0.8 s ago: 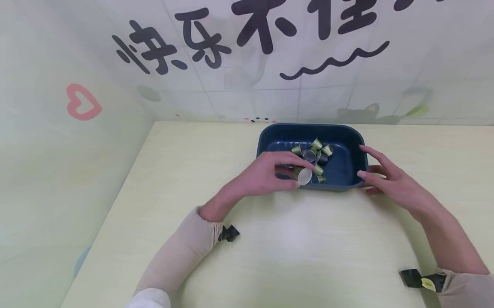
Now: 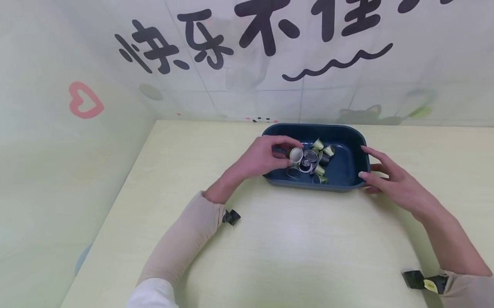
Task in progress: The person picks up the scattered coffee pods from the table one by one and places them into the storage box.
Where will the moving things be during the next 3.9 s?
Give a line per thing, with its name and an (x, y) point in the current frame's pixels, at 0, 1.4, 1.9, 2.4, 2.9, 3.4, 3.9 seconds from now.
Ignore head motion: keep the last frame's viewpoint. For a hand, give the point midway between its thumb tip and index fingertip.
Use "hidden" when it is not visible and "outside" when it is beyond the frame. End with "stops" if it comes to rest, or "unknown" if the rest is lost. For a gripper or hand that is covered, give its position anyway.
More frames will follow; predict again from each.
left hand: (290, 156) (292, 155) (291, 155) (296, 157) (300, 156) (308, 154) (307, 159)

